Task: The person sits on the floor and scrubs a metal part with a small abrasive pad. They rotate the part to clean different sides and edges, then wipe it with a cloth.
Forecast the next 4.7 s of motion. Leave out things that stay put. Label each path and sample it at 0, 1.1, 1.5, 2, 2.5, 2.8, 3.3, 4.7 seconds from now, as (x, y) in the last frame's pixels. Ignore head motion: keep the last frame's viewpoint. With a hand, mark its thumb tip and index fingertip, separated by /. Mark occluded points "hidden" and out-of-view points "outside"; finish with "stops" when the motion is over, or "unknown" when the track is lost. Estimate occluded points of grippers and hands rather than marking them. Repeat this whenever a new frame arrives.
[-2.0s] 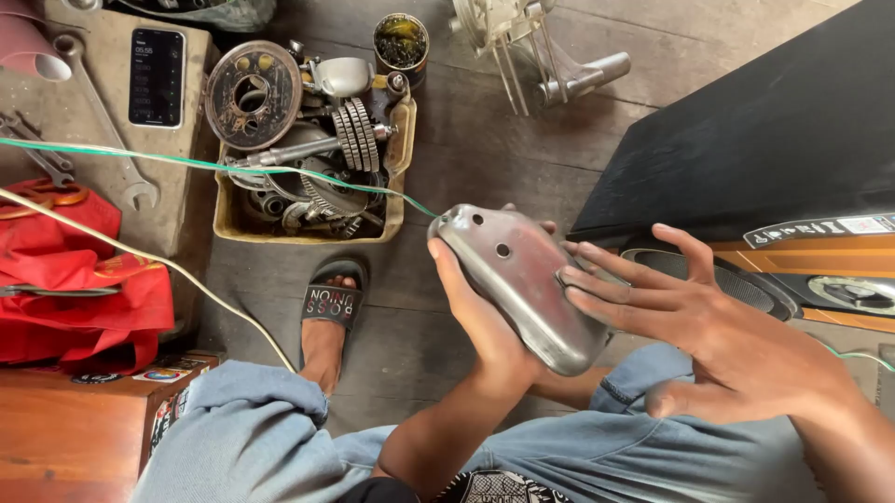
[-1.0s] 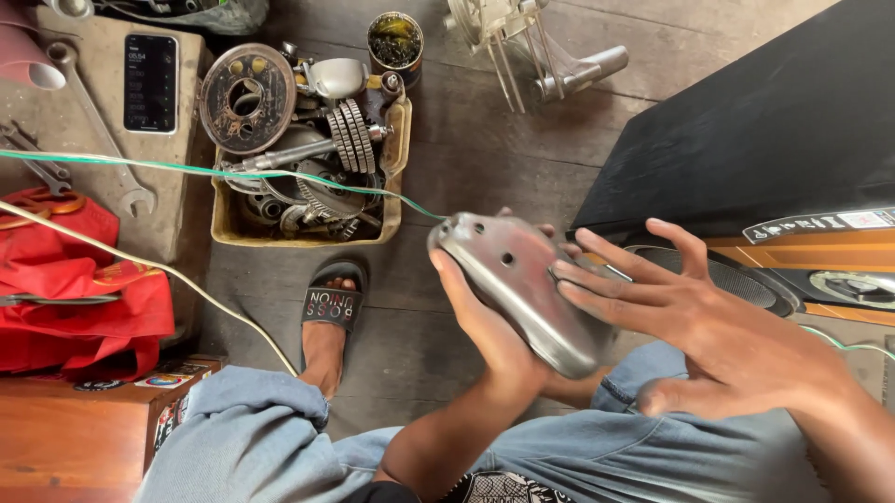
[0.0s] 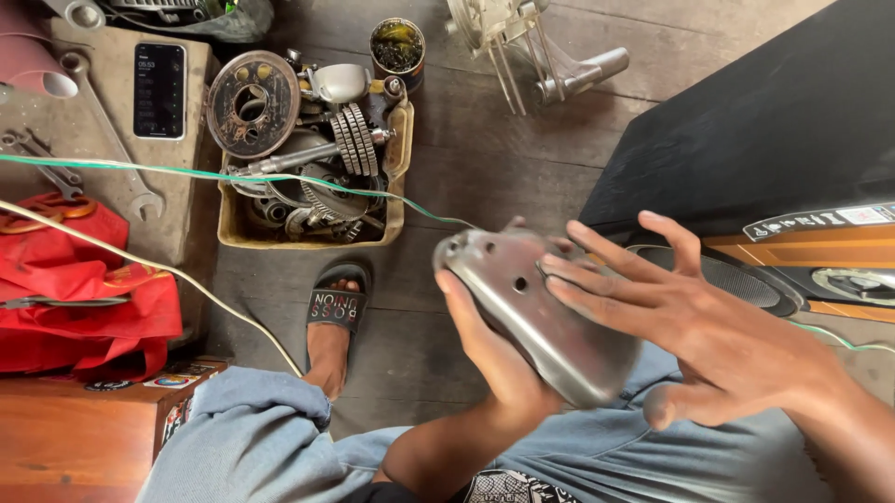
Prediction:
shiny metal cover with holes: (541, 313) (566, 327) (574, 321) (572, 326) (560, 319) stops
left hand: (440, 282)/(510, 226) (471, 284)/(545, 244) (480, 278)/(560, 234) (481, 277)/(563, 233) (464, 278)/(544, 233) (454, 281)/(531, 234) (459, 294)/(525, 239) (458, 282)/(528, 225)
right hand: (655, 430)/(552, 284) (620, 425)/(554, 267) (620, 401)/(559, 269) (620, 412)/(554, 273) (624, 411)/(561, 276) (634, 442)/(563, 284) (615, 422)/(556, 274) (628, 441)/(555, 289)

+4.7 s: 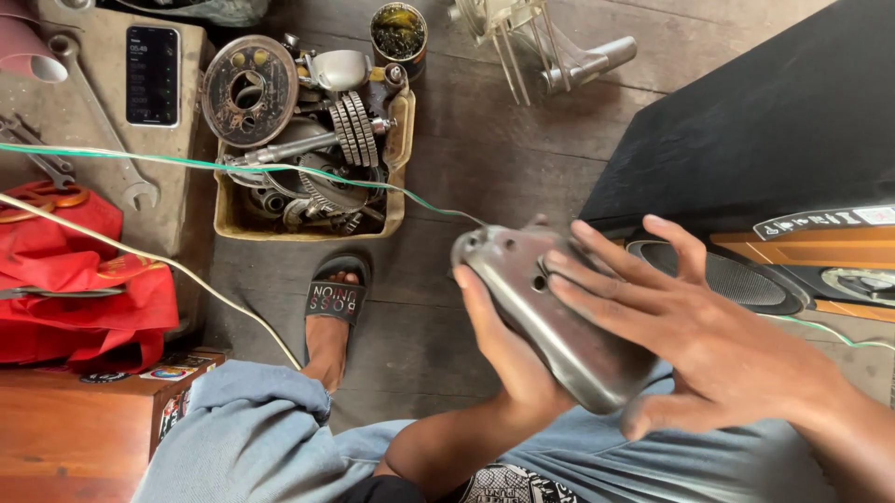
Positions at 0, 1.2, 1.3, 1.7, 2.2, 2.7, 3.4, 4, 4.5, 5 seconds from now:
shiny metal cover with holes: (558, 314) (539, 301) (575, 327) (547, 299) (543, 291) (513, 292) (510, 291) (521, 294) stops
small gray abrasive pad: (550, 265) (567, 281) (572, 270) (568, 277) (565, 278) (561, 301) (542, 302) (556, 323) (561, 326) (572, 316)
left hand: (458, 276)/(531, 220) (439, 268)/(514, 214) (473, 297)/(551, 234) (449, 258)/(531, 211) (443, 247)/(531, 203) (406, 291)/(481, 208) (401, 314)/(468, 217) (406, 307)/(490, 211) stops
right hand: (632, 441)/(558, 285) (650, 453)/(579, 299) (657, 451)/(582, 294) (655, 448)/(578, 294) (649, 454)/(576, 296) (664, 496)/(575, 320) (619, 488)/(551, 327) (632, 501)/(571, 356) (630, 502)/(571, 361) (637, 479)/(580, 335)

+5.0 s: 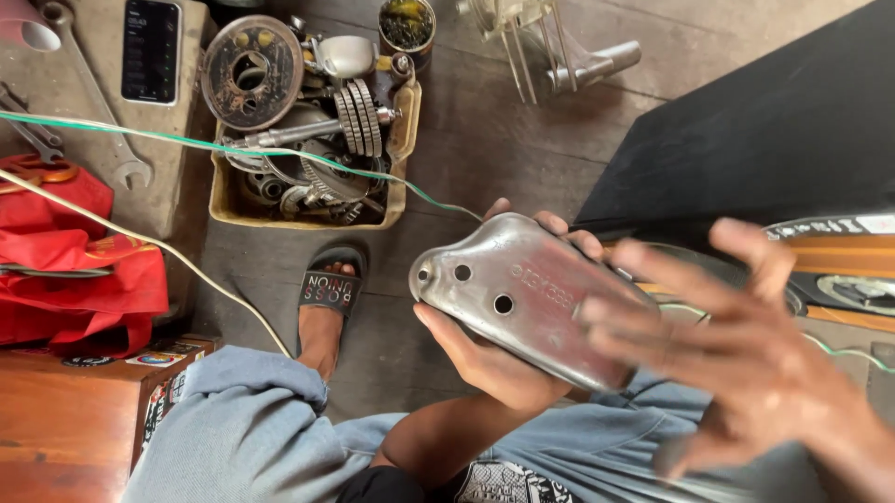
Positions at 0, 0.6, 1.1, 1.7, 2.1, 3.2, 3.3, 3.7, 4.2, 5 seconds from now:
shiny metal cover with holes: (530, 295) (533, 297) (546, 307) (576, 316) (588, 321) (529, 273) (535, 280) (592, 321) (537, 274) (549, 288)
small gray abrasive pad: (586, 316) (574, 335) (580, 313) (592, 289) (582, 276) (581, 322) (580, 328) (594, 259) (580, 292) (561, 300)
left hand: (411, 299)/(502, 206) (412, 303)/(505, 210) (426, 310)/(522, 216) (469, 265)/(578, 217) (480, 255)/(594, 227) (430, 208)/(545, 176) (431, 210)/(553, 175) (487, 262)/(585, 228) (430, 220)/(552, 172) (451, 236)/(556, 187)
right hand: (652, 484)/(593, 335) (635, 496)/(580, 369) (648, 474)/(584, 338) (646, 477)/(599, 314) (655, 483)/(591, 300) (670, 486)/(594, 361) (672, 489)/(595, 361) (626, 472)/(597, 295) (628, 495)/(584, 323) (614, 487)/(564, 326)

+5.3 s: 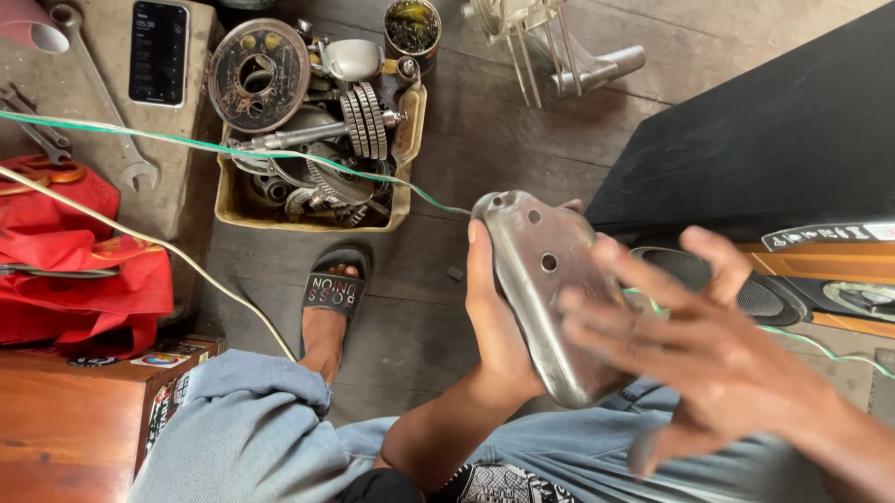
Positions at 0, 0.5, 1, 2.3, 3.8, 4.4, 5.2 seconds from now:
shiny metal cover with holes: (558, 295) (561, 295) (575, 300) (575, 310) (535, 294) (522, 262) (552, 288)
small gray abrasive pad: (565, 303) (573, 284) (587, 320) (598, 288) hidden hidden (557, 275)
left hand: (472, 226)/(569, 207) (467, 225)/(574, 202) (482, 225)/(588, 209) (491, 282)/(567, 211) (574, 362)/(489, 238) (546, 312)/(470, 205) (472, 237)/(553, 209)
right hand: (633, 476)/(569, 329) (646, 457)/(580, 315) (632, 383)/(634, 324) (608, 347)/(593, 305) (594, 362)/(572, 284) (580, 348)/(568, 285) (567, 415)/(554, 282)

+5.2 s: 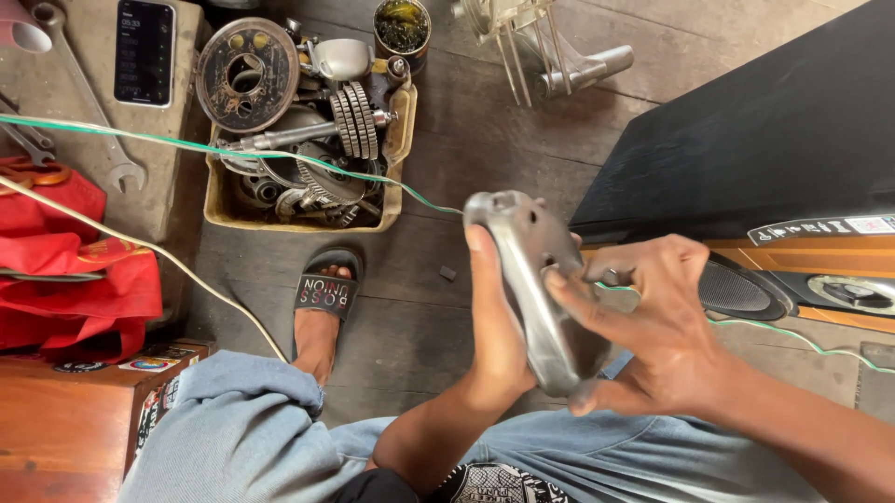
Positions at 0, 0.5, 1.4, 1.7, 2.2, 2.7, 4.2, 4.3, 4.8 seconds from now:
shiny metal cover with holes: (545, 291) (555, 306) (569, 312) (572, 315) (563, 299) (560, 294) (574, 319) (533, 299) (514, 347)
small gray abrasive pad: (551, 278) (554, 278) (568, 253) (574, 257) (564, 281) (562, 285) (571, 267) (564, 285) (588, 341)
left hand: (466, 240)/(546, 212) (476, 254)/(552, 214) (482, 256)/(575, 216) (485, 255)/(578, 219) (476, 244)/(565, 211) (473, 243)/(555, 203) (486, 293)/(562, 226) (427, 294)/(498, 207) (400, 393)/(476, 245)
right hand: (562, 418)/(548, 285) (572, 419)/(553, 283) (595, 436)/(567, 262) (596, 424)/(567, 259) (602, 443)/(556, 286) (590, 440)/(556, 287) (603, 401)/(569, 272) (614, 418)/(561, 295) (622, 428)/(577, 360)

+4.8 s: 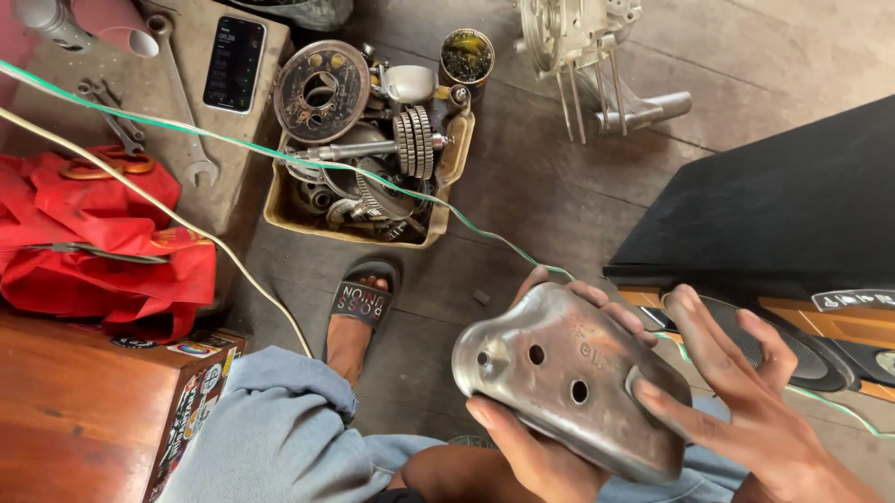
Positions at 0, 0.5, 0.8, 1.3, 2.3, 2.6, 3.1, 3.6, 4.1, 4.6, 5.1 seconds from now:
shiny metal cover with holes: (576, 377) (650, 377) (654, 377) (606, 342) (612, 348) (618, 343) (614, 333) (657, 371) (643, 353) (652, 357) (667, 365)
small gray abrasive pad: (639, 383) (647, 318) (653, 321) (638, 358) (634, 347) (638, 336) (633, 330) (661, 309) (654, 315) (665, 313) hidden
left hand: (463, 405)/(545, 275) (566, 334)/(631, 279) (571, 320)/(645, 280) (509, 286)/(602, 247) (523, 300)/(605, 251) (548, 316)/(600, 259) (539, 307)/(590, 248) (583, 324)/(652, 282) (566, 310)/(632, 260) (580, 319)/(650, 270) (637, 372)/(654, 277)
right hand: (669, 476)/(627, 400) (693, 471)/(640, 324) (690, 480)/(647, 326) outside/(632, 367) outside/(632, 353) (676, 495)/(632, 344) (667, 495)/(626, 336) (701, 461)/(653, 313) (684, 470)/(646, 318) (690, 480)/(658, 317) outside/(681, 318)

